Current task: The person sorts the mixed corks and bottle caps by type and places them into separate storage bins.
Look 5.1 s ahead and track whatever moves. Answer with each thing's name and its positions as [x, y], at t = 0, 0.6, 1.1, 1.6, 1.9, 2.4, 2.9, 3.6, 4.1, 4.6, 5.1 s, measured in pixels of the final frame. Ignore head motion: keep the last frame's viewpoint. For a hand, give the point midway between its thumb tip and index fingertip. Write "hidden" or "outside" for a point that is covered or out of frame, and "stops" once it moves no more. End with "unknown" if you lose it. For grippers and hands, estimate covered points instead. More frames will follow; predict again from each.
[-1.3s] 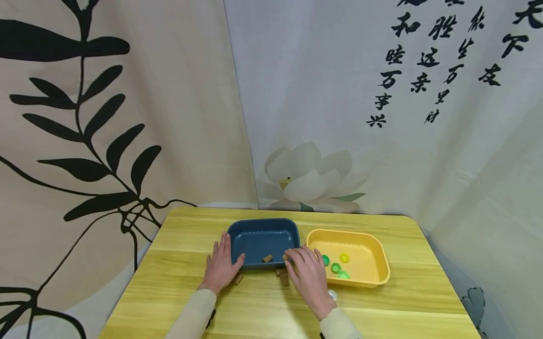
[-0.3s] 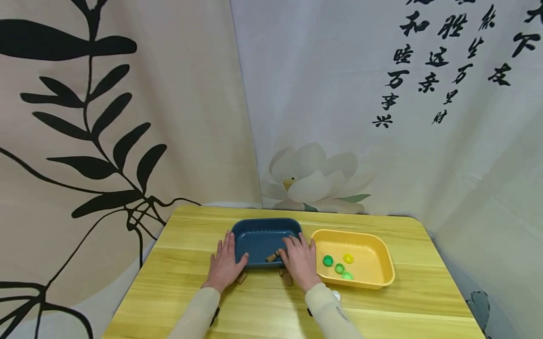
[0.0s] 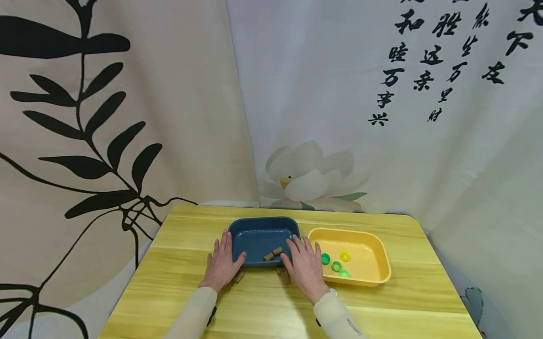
brown cork: [239, 277] [239, 277] [239, 277] [239, 277] [237, 280] [234, 285] [236, 287] [250, 262] [259, 244] stops
right hand: [279, 247] [288, 258] stops

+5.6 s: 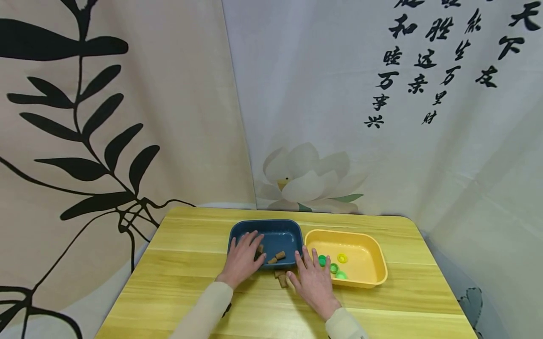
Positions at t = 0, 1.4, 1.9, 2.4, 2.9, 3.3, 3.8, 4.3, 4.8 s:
brown cork: [283, 281] hidden hidden [282, 299] [280, 304] [275, 292] [266, 261] [268, 246] [268, 246]
left hand: [259, 245] [286, 296] [282, 300] [282, 302] [276, 303] [271, 293] [263, 261] [264, 246] [264, 246]

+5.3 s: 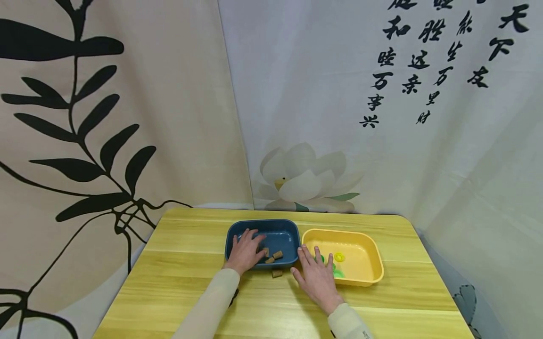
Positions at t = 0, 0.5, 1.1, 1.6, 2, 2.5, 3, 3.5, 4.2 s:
brown cork: [277, 273] [277, 273] [277, 273] [275, 275] [274, 277] [272, 279] [270, 287] [270, 286] [273, 283]
left hand: [261, 244] [267, 252] [275, 276] [278, 286] [278, 287] [274, 289] [269, 291] [268, 289] [270, 283]

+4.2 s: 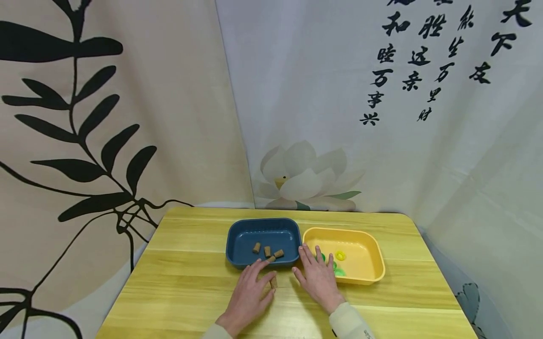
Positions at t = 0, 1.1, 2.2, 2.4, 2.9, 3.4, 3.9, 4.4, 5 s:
brown cork: [273, 282] [267, 241] [262, 251] stops
left hand: [270, 282] [263, 240] [261, 243] [263, 247] [264, 265] [267, 275] [288, 276] [307, 275] [307, 275]

